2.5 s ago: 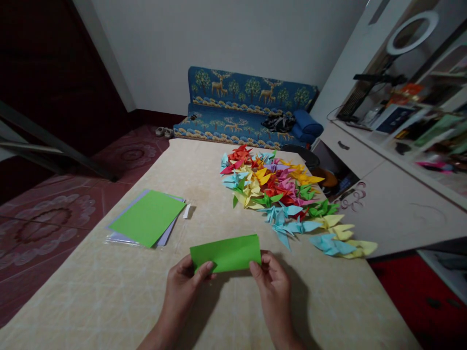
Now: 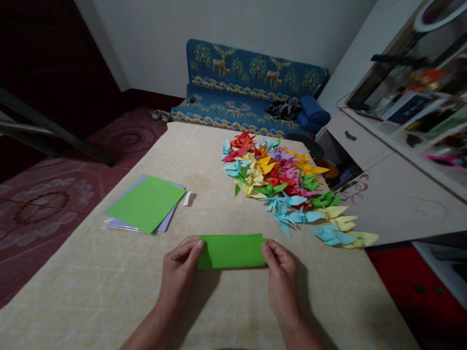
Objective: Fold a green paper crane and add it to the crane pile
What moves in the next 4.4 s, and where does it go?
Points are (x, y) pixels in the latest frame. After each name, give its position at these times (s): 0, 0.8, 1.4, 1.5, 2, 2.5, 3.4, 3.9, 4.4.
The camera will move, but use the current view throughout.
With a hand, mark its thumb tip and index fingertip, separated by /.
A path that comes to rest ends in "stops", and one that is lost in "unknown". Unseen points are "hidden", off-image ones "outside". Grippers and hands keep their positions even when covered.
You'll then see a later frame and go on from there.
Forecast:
left hand: (204, 244)/(208, 246) (208, 248)/(207, 250) (209, 248)/(205, 253) (208, 247)/(204, 253) (206, 245)/(203, 249) (205, 250)/(206, 251) (216, 251)/(224, 254) (236, 257)/(241, 252) (228, 262)/(235, 243)
right hand: (262, 246)/(260, 247) (265, 246)/(267, 254) (263, 243)/(268, 252) (262, 243)/(268, 251) (257, 239)/(261, 242) (258, 242)/(260, 241) (257, 244)/(258, 237) (246, 242)/(247, 230) (202, 272)/(221, 227)

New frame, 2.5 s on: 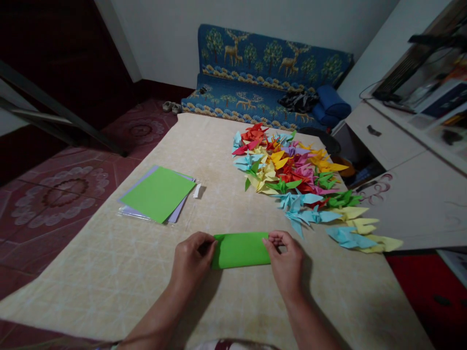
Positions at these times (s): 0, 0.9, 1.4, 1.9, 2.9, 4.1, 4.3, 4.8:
green origami sheet: (242, 250) (242, 250) (244, 250) (248, 248) (242, 249) (240, 263) (239, 256) (239, 245)
left hand: (214, 243)/(215, 244) (225, 245)/(232, 248) (245, 252)/(251, 248) (237, 257)/(244, 238) (209, 247)/(217, 245) (233, 286)/(243, 278) (233, 276)/(240, 272) (229, 242)/(226, 250)
right hand: (268, 238)/(270, 238) (266, 240)/(267, 234) (256, 238)/(258, 226) (211, 265)/(231, 221) (234, 268)/(227, 256) (266, 282)/(246, 278) (259, 271)/(246, 269) (252, 242)/(251, 239)

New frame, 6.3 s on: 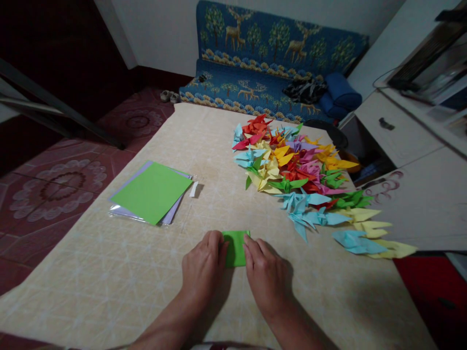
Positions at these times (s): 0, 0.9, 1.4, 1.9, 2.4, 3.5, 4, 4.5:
green origami sheet: (235, 249) (235, 243) (234, 238) (235, 248) (234, 237) (231, 270) (219, 290) (208, 300)
left hand: (223, 243)/(221, 248) (249, 297)/(245, 256) (238, 289)/(245, 252) (219, 275)/(217, 235) (206, 264)/(211, 238) (238, 287)/(226, 298) (224, 276)/(217, 249) (203, 242)/(196, 264)
right hand: (249, 245)/(244, 237) (252, 246)/(245, 236) (235, 264)/(232, 236) (240, 271)/(235, 246) (245, 254)/(238, 254) (248, 245)/(248, 266) (218, 282)/(233, 291) (225, 287)/(241, 315)

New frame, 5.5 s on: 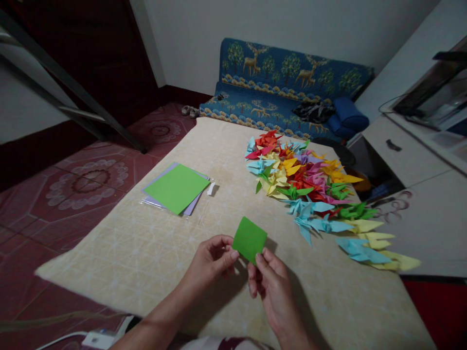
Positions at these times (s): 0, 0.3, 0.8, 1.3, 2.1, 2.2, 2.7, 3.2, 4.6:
green origami sheet: (250, 240) (250, 239) (233, 244) (245, 245) (239, 244) (239, 244) (235, 238) stops
left hand: (241, 252)/(239, 249) (242, 251)/(243, 252) (241, 256)/(237, 250) (228, 249)/(223, 254) (234, 262)/(242, 247) (234, 261)/(240, 252) (236, 255)/(235, 257) (233, 248)/(234, 253) (233, 253)/(233, 257)
right hand: (255, 251)/(251, 256) (255, 252)/(248, 255) (241, 262)/(251, 240) (256, 253)/(267, 229) (267, 261)/(251, 257) (263, 260)/(249, 260) (251, 243)/(252, 245) (250, 234)/(250, 237) (249, 233)/(250, 237)

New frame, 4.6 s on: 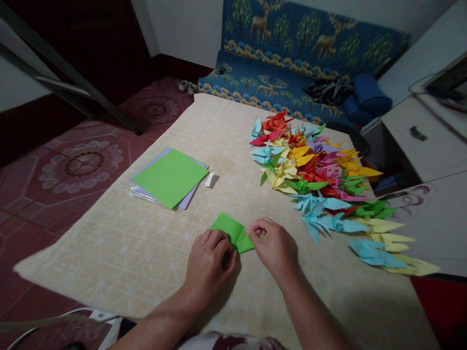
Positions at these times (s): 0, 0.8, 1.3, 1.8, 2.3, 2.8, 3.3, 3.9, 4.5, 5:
green origami sheet: (233, 233) (234, 234) (234, 235) (243, 237) (239, 240) (242, 221) (227, 248) (216, 249) (222, 257) (218, 254)
left hand: (233, 252)/(233, 256) (233, 263)/(244, 249) (229, 270)/(239, 258) (219, 260)/(227, 251) (232, 232)/(226, 233) (230, 219)/(232, 220) (215, 258)/(225, 259) (199, 260)/(212, 258) (204, 264)/(217, 263) (208, 280)/(215, 275)
right hand: (251, 230)/(253, 235) (262, 236)/(268, 240) (262, 238)/(260, 231) (247, 243)/(250, 245) (258, 258)/(252, 255) (284, 245)/(281, 238) (265, 261)/(254, 249) (248, 272)/(237, 258) (252, 269)/(238, 272) (240, 268)/(237, 271)

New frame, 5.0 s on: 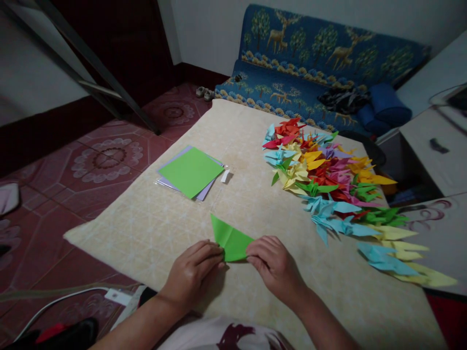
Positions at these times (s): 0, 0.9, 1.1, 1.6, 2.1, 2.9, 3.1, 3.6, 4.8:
green origami sheet: (231, 242) (228, 235) (227, 235) (226, 234) (226, 233) (230, 236) (225, 234) (235, 248) (250, 227)
left hand: (221, 263)/(228, 260) (223, 250)/(223, 253) (223, 250)/(223, 253) (223, 249)/(222, 253) (225, 252)/(235, 243) (220, 262)/(229, 252) (219, 263)/(229, 254) (221, 266)/(229, 256) (244, 237)/(242, 247)
right hand: (250, 256)/(247, 259) (239, 232)/(239, 236) (238, 231)/(238, 235) (238, 230)/(238, 236) (238, 231)/(238, 235) (246, 233)/(240, 226) (231, 231)/(228, 222) (239, 237)/(239, 240) (238, 238)/(238, 246)

